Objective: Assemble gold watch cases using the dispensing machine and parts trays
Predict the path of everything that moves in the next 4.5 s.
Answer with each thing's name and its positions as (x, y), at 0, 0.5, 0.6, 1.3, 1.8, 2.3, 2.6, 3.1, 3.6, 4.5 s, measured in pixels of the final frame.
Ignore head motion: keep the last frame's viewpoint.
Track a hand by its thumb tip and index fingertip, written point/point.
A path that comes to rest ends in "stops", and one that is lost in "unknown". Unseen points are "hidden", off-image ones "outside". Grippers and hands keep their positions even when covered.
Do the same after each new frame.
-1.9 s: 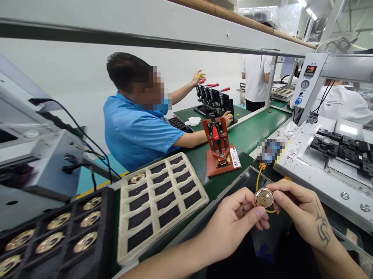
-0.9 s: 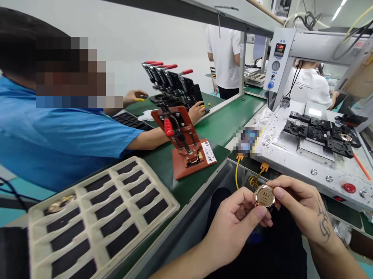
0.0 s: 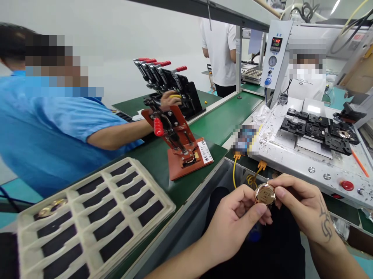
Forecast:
gold watch case: (265, 195) (266, 195) (265, 195) (264, 195) (263, 196) (263, 198) (259, 197) stops
left hand: (269, 204)/(262, 211) (269, 203)/(262, 210) (269, 204)/(262, 211) (267, 206)/(262, 210) (266, 205)/(261, 211) (264, 209)/(260, 213) (261, 210)/(256, 215) (260, 208)/(254, 214) (262, 207)/(255, 213) (263, 205)/(256, 212)
right hand: (274, 190)/(267, 186) (274, 191)/(268, 187) (274, 191)/(267, 187) (274, 191)/(267, 187) (272, 191)/(267, 188) (271, 192)/(266, 189) (268, 191)/(262, 189) stops

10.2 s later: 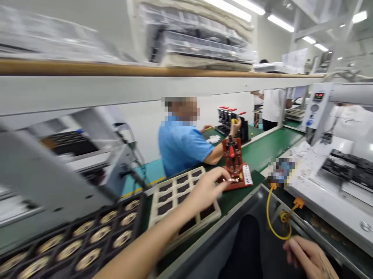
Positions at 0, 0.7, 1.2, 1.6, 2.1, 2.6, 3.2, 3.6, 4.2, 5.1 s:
gold watch case: (231, 180) outside outside outside outside outside outside outside hidden hidden
gold watch case: hidden outside outside outside outside (350, 192) (331, 250) (353, 272) (349, 269) (350, 253)
plastic sheet of bronze discs: hidden (353, 227) (353, 227) (353, 227) (353, 227) (353, 227) (353, 227) (337, 233) stops
left hand: (227, 180)/(227, 182) outside outside outside (369, 165)/(369, 161) (343, 200)/(346, 192) (326, 260)/(334, 253) outside/(360, 278) outside (341, 259)/(354, 257)
right hand: (288, 233)/(282, 243) outside outside outside outside outside outside outside/(365, 259) outside outside

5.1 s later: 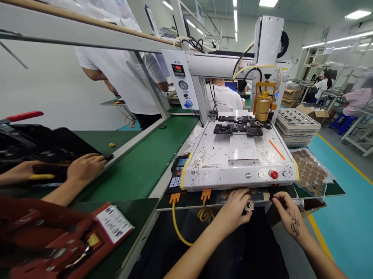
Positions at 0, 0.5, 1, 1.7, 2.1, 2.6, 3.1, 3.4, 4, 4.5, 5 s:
gold watch case: (249, 206) (234, 219) (228, 229) (172, 235) (191, 246) (196, 249) (200, 249) (205, 248) (208, 247) (211, 243) (205, 235)
round bronze cover disc: hidden (251, 210) (246, 223) (216, 229) (214, 231) (220, 233) (221, 235) (211, 247) (209, 249) (212, 245) (206, 237)
left hand: (248, 212)/(252, 204) (242, 230)/(234, 211) (223, 230)/(231, 216) (161, 240)/(178, 221) (181, 250)/(198, 227) (186, 252)/(203, 229) (191, 252)/(205, 230) (198, 252)/(210, 227) (201, 253)/(214, 227) (210, 251)/(215, 228) (205, 243)/(206, 237)
right hand: (275, 198)/(273, 199) (251, 209)/(255, 209) (245, 217)/(252, 223) (214, 224)/(224, 230) (213, 224)/(221, 230) (220, 225)/(227, 234) (222, 228)/(229, 237) (211, 239)/(221, 244) (211, 240)/(221, 247) (215, 241)/(220, 239) (205, 236)/(210, 235)

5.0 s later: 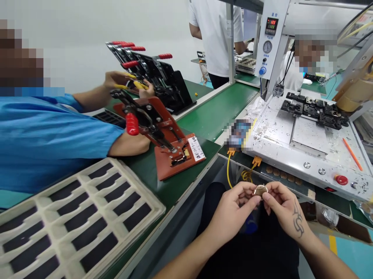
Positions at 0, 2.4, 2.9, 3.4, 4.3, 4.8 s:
gold watch case: (261, 191) hidden (276, 185) (257, 192) (198, 169) (185, 165)
red-handled toggle clamp lever: (132, 124) (132, 124) (132, 124) (132, 124) (68, 63) (75, 65)
left hand: (261, 197)/(260, 192) (242, 143)/(238, 134) (252, 168)/(255, 166) (259, 186)/(252, 186) (70, 24)/(89, 84) (141, 155)/(148, 161)

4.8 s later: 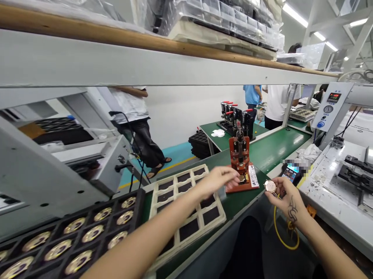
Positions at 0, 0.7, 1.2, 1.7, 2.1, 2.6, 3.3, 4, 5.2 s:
gold watch case: (270, 186) (256, 203) (260, 175) (241, 178) stops
gold watch case: (242, 179) (242, 179) (242, 177) (210, 181) (211, 181) (199, 186) (241, 207) (261, 213) (266, 214)
red-handled toggle clamp lever: (239, 124) (239, 124) (239, 124) (239, 124) (239, 124) (241, 122) (244, 153) stops
left hand: (242, 170)/(239, 175) (252, 196)/(252, 200) (248, 176)/(244, 177) (214, 185)/(208, 187) (213, 187)/(213, 183) (201, 191)/(205, 183) (238, 217)/(248, 204) (265, 216)/(257, 213) (271, 217)/(260, 216)
right hand: (268, 191)/(271, 183) (258, 207)/(253, 200) (256, 179)/(258, 176) (240, 175)/(239, 170) (238, 181)/(238, 177) (242, 110)/(231, 121) (248, 201)/(243, 200) (269, 209)/(260, 208) (273, 214)/(265, 214)

